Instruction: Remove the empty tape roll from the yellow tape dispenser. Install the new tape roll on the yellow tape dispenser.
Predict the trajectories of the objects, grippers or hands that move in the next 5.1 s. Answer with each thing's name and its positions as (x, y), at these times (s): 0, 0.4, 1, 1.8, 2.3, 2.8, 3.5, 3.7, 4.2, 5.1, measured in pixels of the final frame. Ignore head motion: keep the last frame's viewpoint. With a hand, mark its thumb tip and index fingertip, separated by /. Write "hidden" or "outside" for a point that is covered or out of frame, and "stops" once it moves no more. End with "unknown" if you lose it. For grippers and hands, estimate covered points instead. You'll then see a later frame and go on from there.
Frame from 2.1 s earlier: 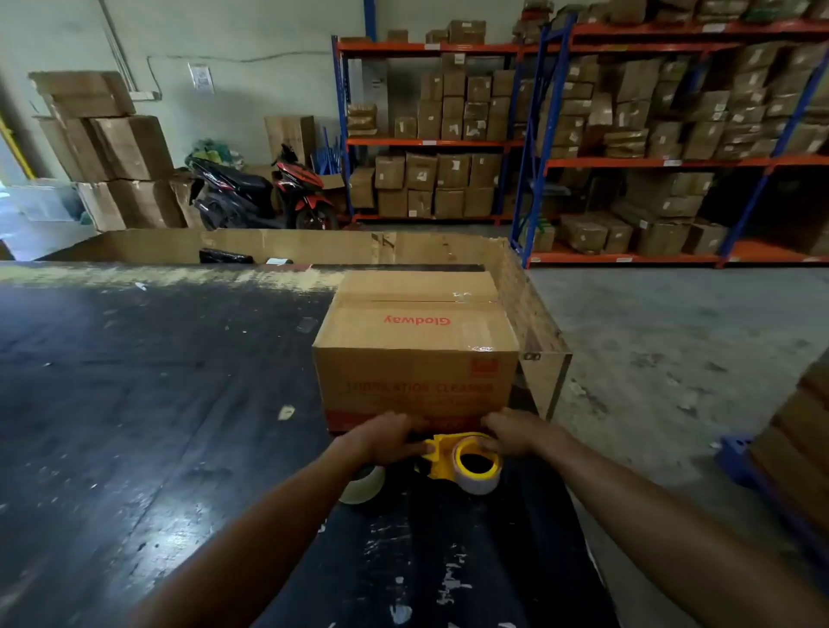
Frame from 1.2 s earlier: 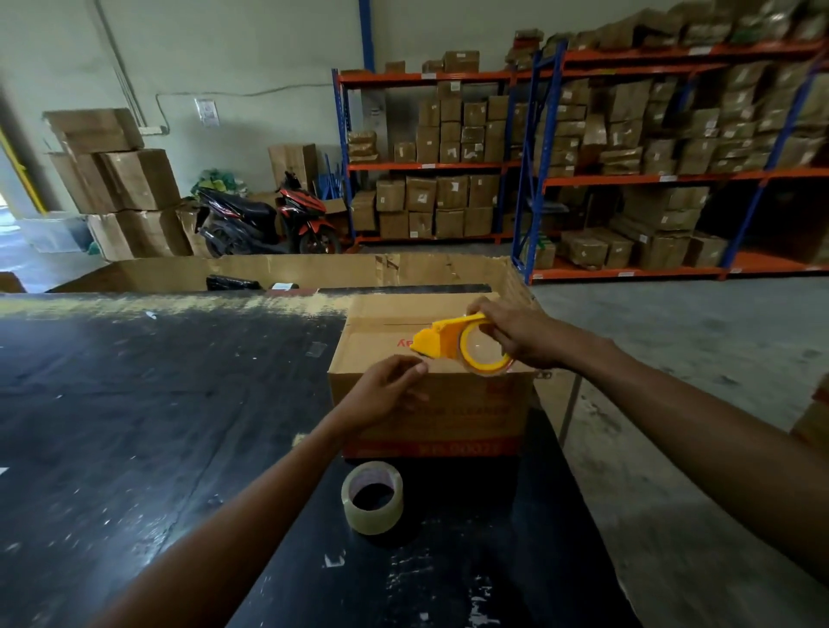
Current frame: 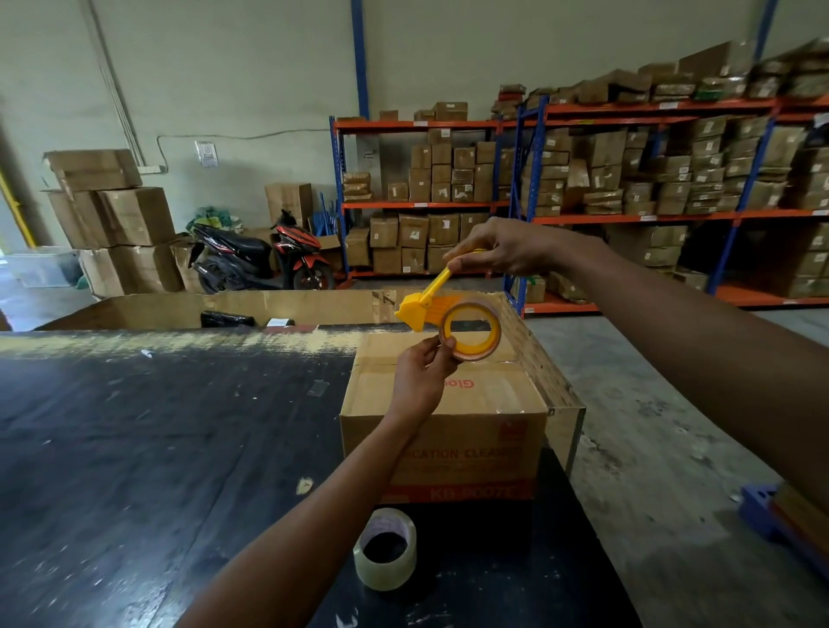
yellow tape dispenser: (443, 313) (447, 301) (450, 311) (432, 328) (420, 339) (419, 344) (420, 341) (424, 338) (415, 319) (445, 322)
empty tape roll: (470, 330) (478, 327) (508, 534) stops
full clear tape roll: (385, 549) (385, 549) (385, 549) (391, 548) (387, 547) (391, 547) (447, 367) (447, 358) (435, 341) (465, 347)
left hand: (451, 339)/(459, 341) (457, 338)/(460, 336) (493, 523)/(478, 550) (434, 528)/(414, 499) (399, 579)/(372, 521) (403, 579)/(381, 509) (473, 388)/(412, 335) (474, 382)/(411, 330) (460, 367)/(399, 324) (445, 388)/(433, 376)
right hand: (454, 264)/(446, 262) (455, 255)/(449, 247) (457, 270)/(451, 263) (437, 288)/(432, 279) (421, 302)/(419, 290) (420, 308)/(418, 300) (430, 295)/(426, 291) (439, 295)/(436, 293) (443, 316)/(431, 297) (459, 334)/(456, 325)

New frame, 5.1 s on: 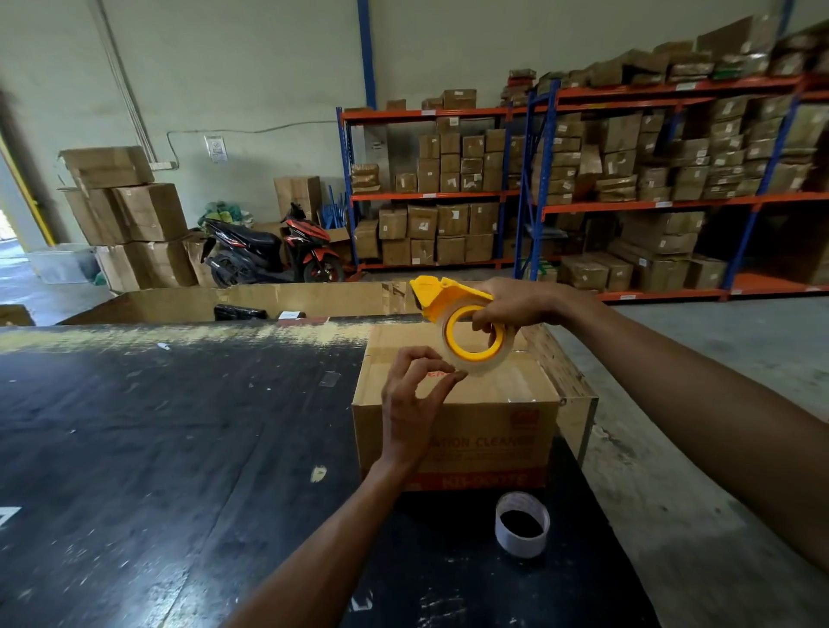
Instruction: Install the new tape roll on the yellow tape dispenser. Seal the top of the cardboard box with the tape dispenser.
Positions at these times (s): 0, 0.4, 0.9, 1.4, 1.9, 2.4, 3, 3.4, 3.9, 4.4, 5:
yellow tape dispenser: (455, 312) (462, 315) (470, 324) (471, 326) (479, 327) (486, 317) (501, 319) (527, 306) (520, 317) (499, 345) (496, 351)
full clear tape roll: (475, 337) (482, 339) (496, 347) (494, 353) (508, 350) (516, 343) (532, 350) (554, 342) (533, 351) (511, 368) (519, 361)
left hand: (456, 377)/(443, 365) (444, 364)/(439, 356) (443, 353)/(441, 335) (436, 337)/(435, 333) (451, 348)/(451, 336) (416, 314)/(418, 316) (452, 314)/(463, 316) (496, 299)/(501, 317) (496, 308)/(499, 318) (487, 334)/(488, 339) (484, 334)/(487, 333)
right hand: (469, 323)/(466, 314) (466, 326)/(468, 318) (477, 329)/(476, 324) (478, 333)/(479, 334) (486, 329)/(486, 328) (494, 324)/(498, 325) (509, 328)/(489, 277) (536, 323)/(531, 258) (515, 328)/(527, 278) (495, 340)/(515, 345) (480, 339)/(515, 333)

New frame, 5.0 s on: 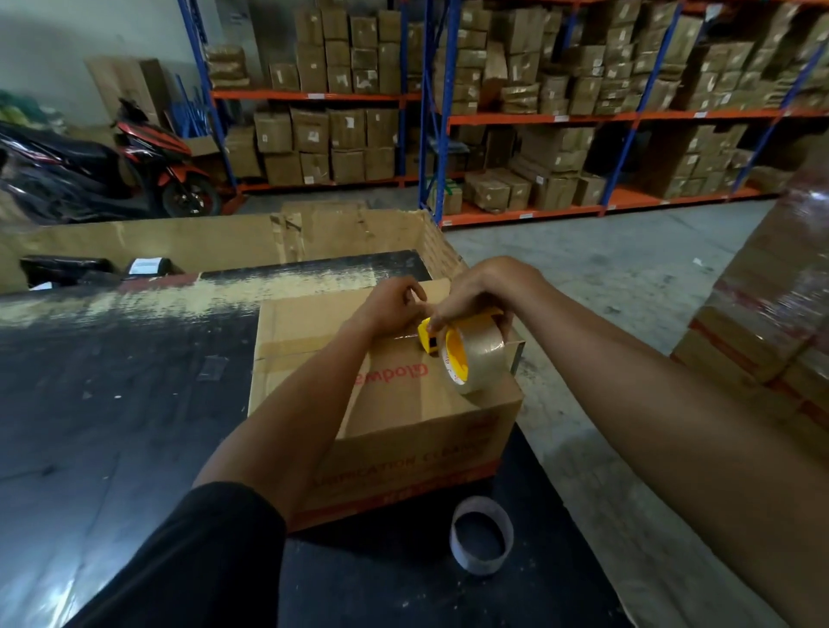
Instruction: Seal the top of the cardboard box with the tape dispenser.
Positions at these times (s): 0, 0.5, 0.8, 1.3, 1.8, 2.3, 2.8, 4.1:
yellow tape dispenser: (443, 342) (439, 347) (446, 361) (462, 387) (475, 408) (492, 436) (489, 440) (330, 570)
full clear tape roll: (474, 354) (468, 359) (476, 371) (495, 406) (511, 429) (528, 468) (526, 468) (360, 578)
left hand: (417, 305)/(421, 303) (414, 334)/(424, 326) (422, 344)/(432, 325) (442, 352)/(447, 323) (448, 356)/(441, 320) (452, 352)/(441, 322) (451, 353)/(440, 322) (307, 372)/(298, 348)
right hand: (424, 333)/(463, 310) (419, 324)/(458, 305) (435, 334)/(465, 319) (454, 358)/(478, 343) (470, 380)/(489, 361) (472, 410)/(517, 413) (478, 414)/(513, 419) (342, 572)/(328, 538)

